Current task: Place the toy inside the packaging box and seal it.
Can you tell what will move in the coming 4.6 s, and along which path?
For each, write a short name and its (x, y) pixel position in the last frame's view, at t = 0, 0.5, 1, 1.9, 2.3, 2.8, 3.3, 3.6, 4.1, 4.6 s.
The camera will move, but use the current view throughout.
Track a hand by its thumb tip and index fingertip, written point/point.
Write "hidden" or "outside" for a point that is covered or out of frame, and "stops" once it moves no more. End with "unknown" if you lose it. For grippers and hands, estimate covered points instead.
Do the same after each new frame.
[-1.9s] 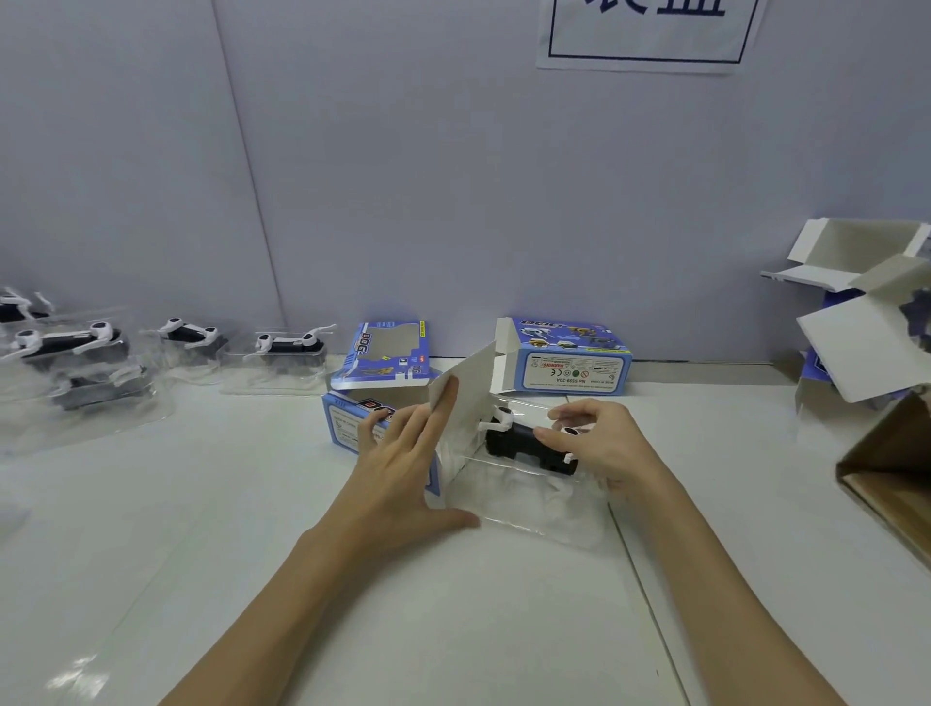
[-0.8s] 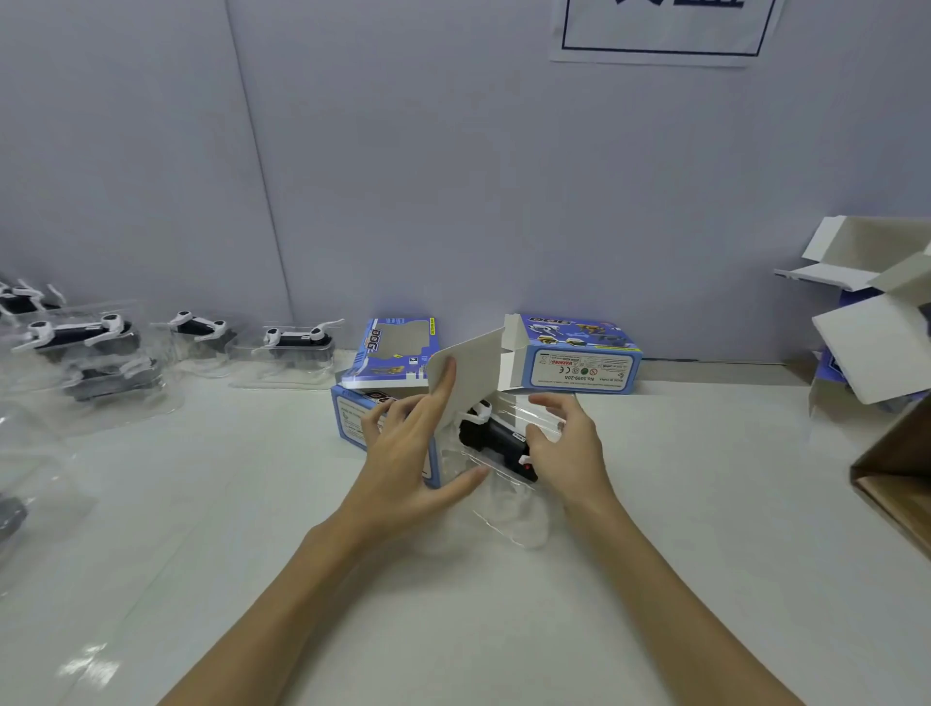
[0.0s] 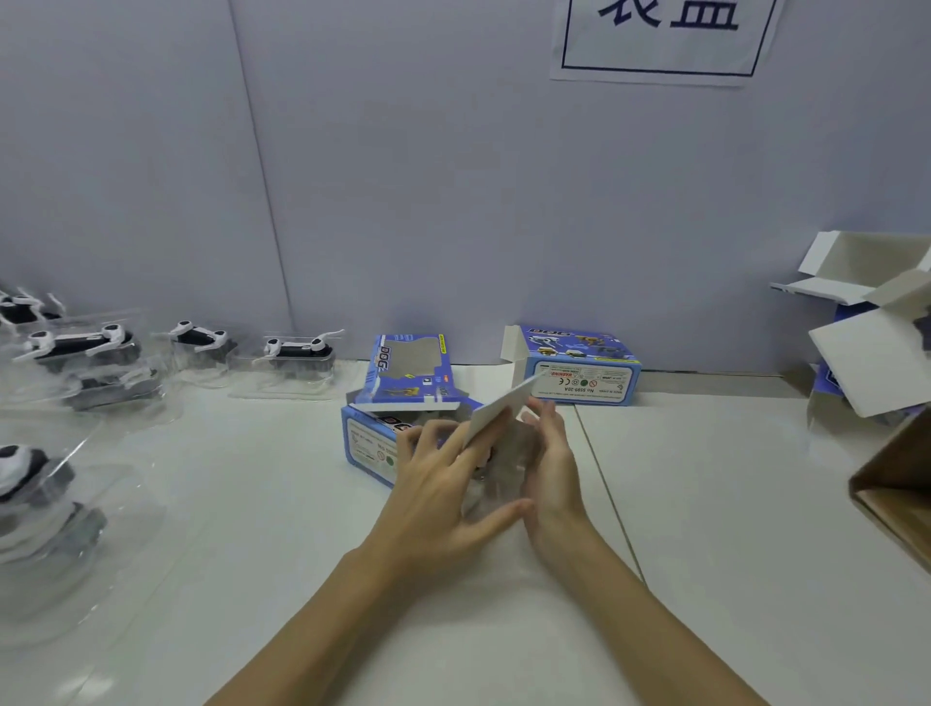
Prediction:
blue DOG packaging box: (416, 444) (439, 430) (494, 467) (491, 470) (490, 469) (454, 420) (432, 432) stops
toy robot dog in clear tray: (495, 469) (473, 449) (491, 380) hidden hidden hidden hidden hidden hidden hidden
left hand: (522, 489)/(505, 409) (499, 463)/(472, 371) (466, 412)/(436, 345) (469, 392)/(425, 352) (453, 398)/(451, 377) (517, 473)/(421, 348) (491, 489)/(441, 367) (489, 489)/(445, 370) (494, 488)/(445, 370) (499, 480)/(437, 360)
right hand: (537, 407)/(514, 402) (507, 413)/(509, 407) (549, 369)/(550, 331) (574, 382)/(535, 361) (523, 393)/(523, 367) (518, 391)/(516, 356) (508, 400)/(510, 346) (510, 400)/(509, 349) (509, 404)/(503, 355) (516, 396)/(505, 345)

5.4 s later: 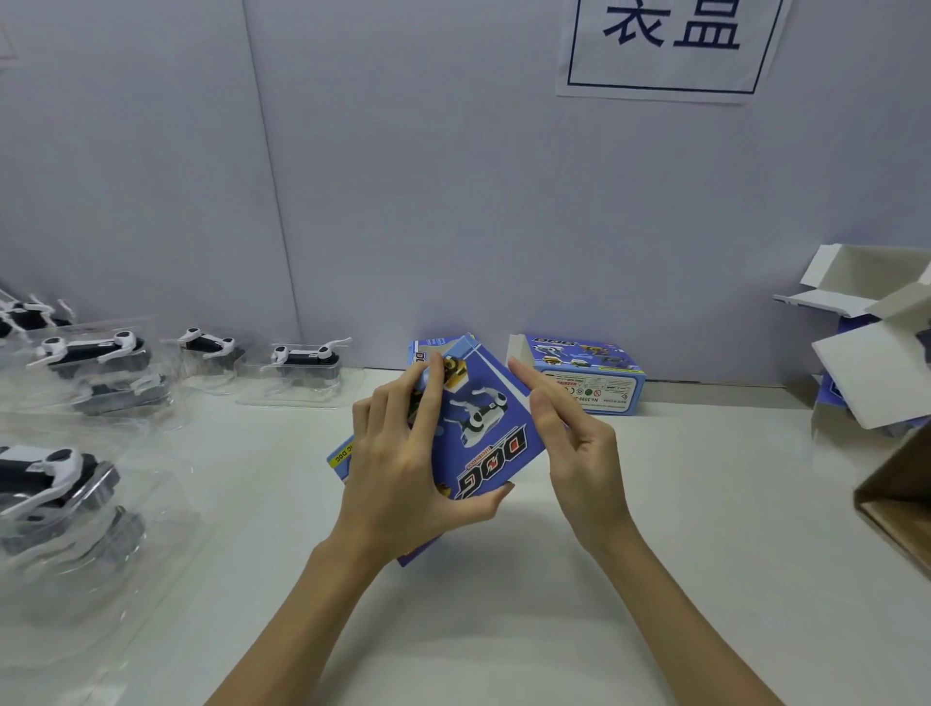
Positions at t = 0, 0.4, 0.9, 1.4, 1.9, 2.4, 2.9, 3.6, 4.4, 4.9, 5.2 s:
blue DOG packaging box: (439, 444) (434, 444) (423, 452) (415, 452) (433, 441) (444, 427) (465, 432) (430, 437) (555, 334) hidden hidden
left hand: (509, 473)/(434, 362) (500, 476)/(425, 360) (510, 466)/(474, 400) (504, 452)/(470, 395) (507, 479)/(454, 353) (491, 481)/(445, 366) (503, 487)/(468, 374) (382, 390)/(381, 390) (385, 382)/(398, 371) (418, 409)/(452, 437) (426, 416)/(462, 446)
right hand: (533, 402)/(521, 363) (529, 407)/(515, 355) (499, 419)/(482, 367) (500, 410)/(476, 361) (493, 418)/(498, 358) (505, 421)/(509, 361) (522, 406)/(520, 363) (469, 489)/(496, 384) (611, 353)/(594, 362) (765, 350)/(776, 332) outside

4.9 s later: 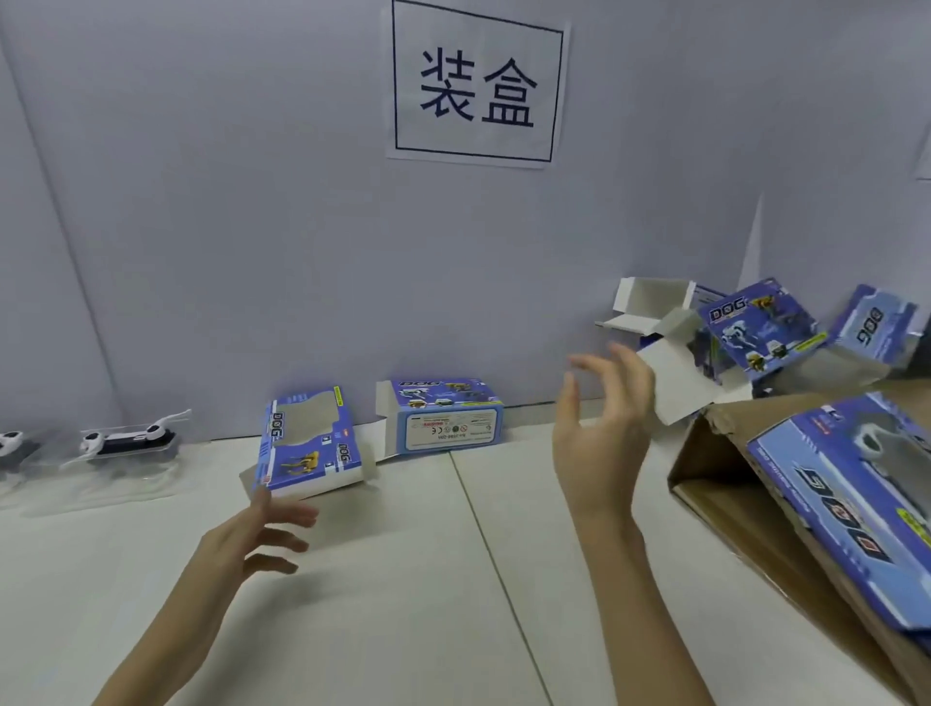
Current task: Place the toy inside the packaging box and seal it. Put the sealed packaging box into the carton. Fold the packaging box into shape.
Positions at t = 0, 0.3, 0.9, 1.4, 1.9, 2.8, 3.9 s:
blue DOG packaging box: (749, 335) (749, 335) (752, 332) (727, 344) (710, 351) (680, 383) (345, 505)
left hand: (256, 487)/(307, 507) (269, 493)/(317, 516) (290, 504)/(332, 531) (292, 511)/(334, 538) (295, 511)/(335, 538) (296, 515)/(331, 542) (225, 468)/(245, 461)
right hand: (570, 379)/(576, 362) (725, 428)/(741, 389) (636, 400)/(660, 364) (625, 422)/(629, 385) (610, 425)/(626, 383) (553, 458)/(558, 409) (382, 471)/(412, 394)

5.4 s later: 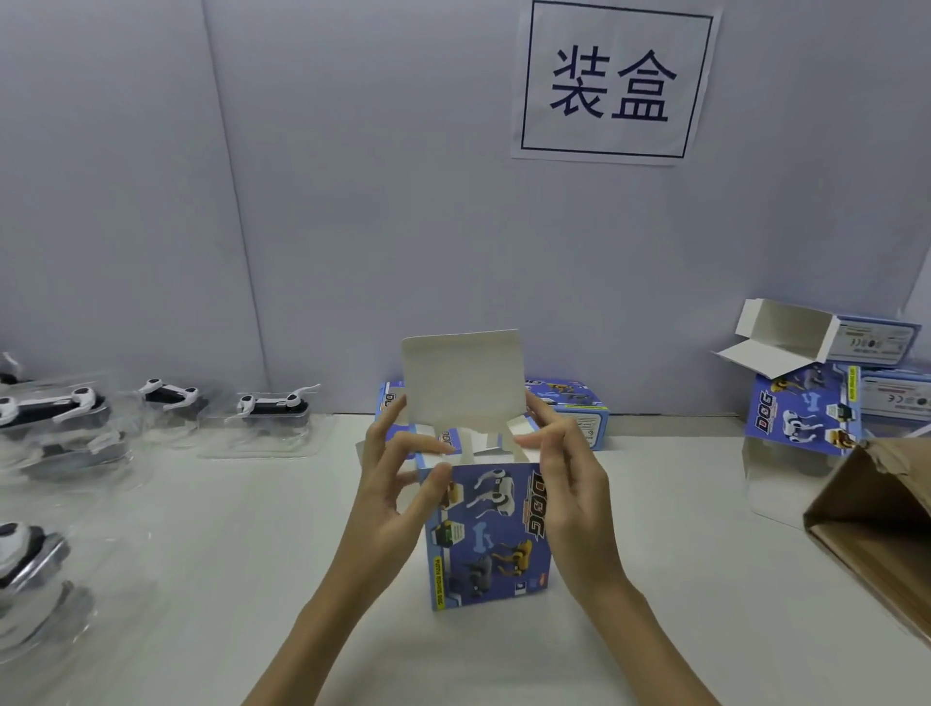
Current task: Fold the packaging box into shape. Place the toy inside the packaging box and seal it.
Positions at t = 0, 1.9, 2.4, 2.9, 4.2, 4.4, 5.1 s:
blue DOG packaging box: (484, 517) (404, 490) (399, 492) (394, 494) (334, 485) (339, 485) (368, 484)
toy robot dog in clear tray: (17, 555) (17, 555) (18, 543) (369, 396) (525, 515) (515, 540) (483, 524)
left hand: (446, 460)/(450, 451) (439, 555)/(445, 552) unknown
right hand: (545, 429)/(517, 443) (411, 505)/(387, 504) outside (349, 439)/(379, 419) (507, 517)/(536, 468) (504, 545)/(499, 491) (471, 520)/(495, 469)

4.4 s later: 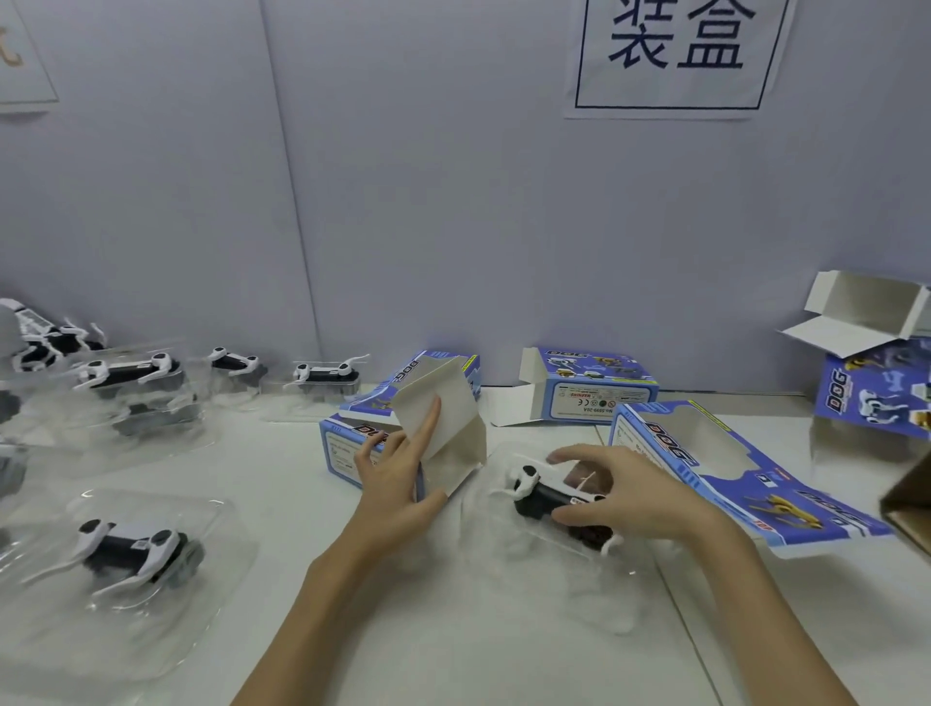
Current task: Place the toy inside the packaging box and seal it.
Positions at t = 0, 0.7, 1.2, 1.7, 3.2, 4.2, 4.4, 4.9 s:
blue DOG packaging box: (393, 448) (420, 448) (422, 449) (428, 447) (425, 451) (500, 471) (502, 478) (500, 489)
toy robot dog in clear tray: (561, 511) (528, 494) (509, 487) (506, 482) (490, 478) (490, 394) (490, 398) (497, 415)
left hand: (437, 489)/(434, 398) (464, 513)/(475, 417) (443, 504)/(478, 413) (469, 515)/(489, 418) (490, 493)/(491, 418) (476, 438)/(437, 372) (477, 439)/(450, 374) (476, 430)/(471, 423)
right hand: (552, 513)/(547, 461) (519, 488)/(544, 440) (555, 457)/(544, 440) (547, 460)/(542, 447) (524, 451)/(517, 444) (559, 395)/(550, 368) (541, 407)/(556, 354) (552, 405)/(530, 406)

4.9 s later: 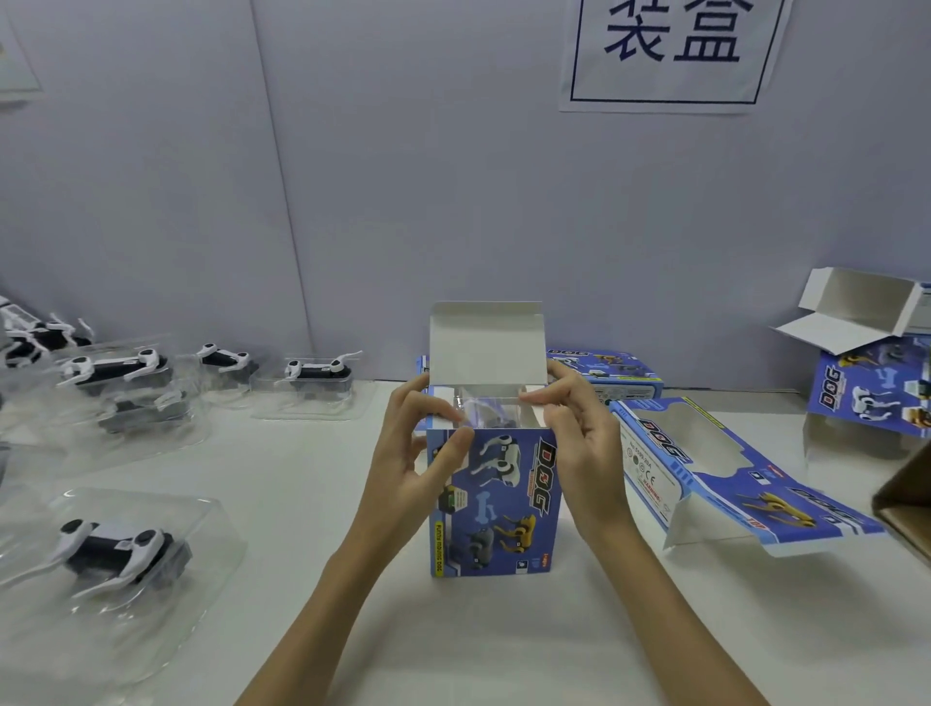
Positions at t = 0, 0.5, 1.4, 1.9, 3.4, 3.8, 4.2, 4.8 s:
blue DOG packaging box: (492, 488) (495, 485) (439, 460) (437, 461) (423, 449) (419, 445) stops
left hand: (467, 427)/(462, 421) (475, 434)/(459, 398) (501, 509)/(470, 391) (513, 500)/(480, 392) (496, 475)/(465, 380) (497, 472)/(466, 381) (500, 466)/(469, 381) (517, 460)/(471, 404)
right hand: (545, 402)/(523, 403) (576, 403)/(528, 397) (513, 406)/(529, 417) (513, 415)/(508, 367) (484, 435)/(493, 376) (508, 424)/(493, 377) (506, 418)/(492, 370) (499, 424)/(486, 381)

